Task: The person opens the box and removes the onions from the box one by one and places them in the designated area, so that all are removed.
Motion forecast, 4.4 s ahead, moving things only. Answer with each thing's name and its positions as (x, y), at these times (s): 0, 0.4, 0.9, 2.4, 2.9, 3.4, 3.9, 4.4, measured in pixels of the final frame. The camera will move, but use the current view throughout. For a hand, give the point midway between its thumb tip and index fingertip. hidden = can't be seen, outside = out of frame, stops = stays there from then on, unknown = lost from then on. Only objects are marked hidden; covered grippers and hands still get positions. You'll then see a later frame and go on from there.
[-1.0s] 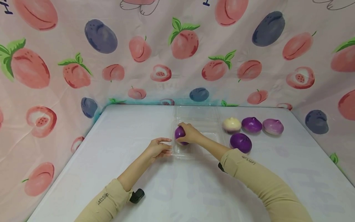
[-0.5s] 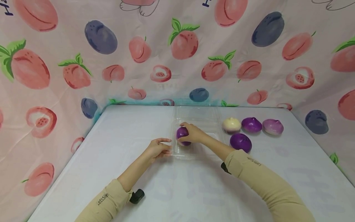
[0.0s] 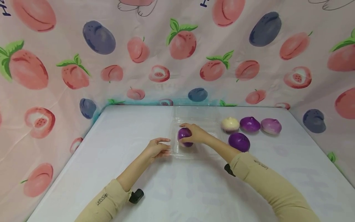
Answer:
purple and cream onion: (186, 137) (188, 138) (194, 137) (215, 130) (224, 128) (245, 123) (259, 125) (264, 132)
right hand: (181, 133) (183, 137) (193, 136) (216, 129) (227, 127) (246, 122) (261, 125) (265, 132)

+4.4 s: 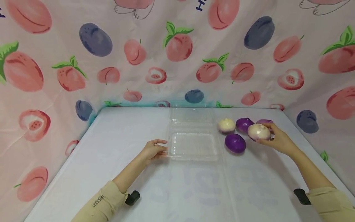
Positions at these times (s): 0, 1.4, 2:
purple and cream onion: (259, 133) (255, 140) (254, 140)
right hand: (260, 132) (255, 140) (255, 140)

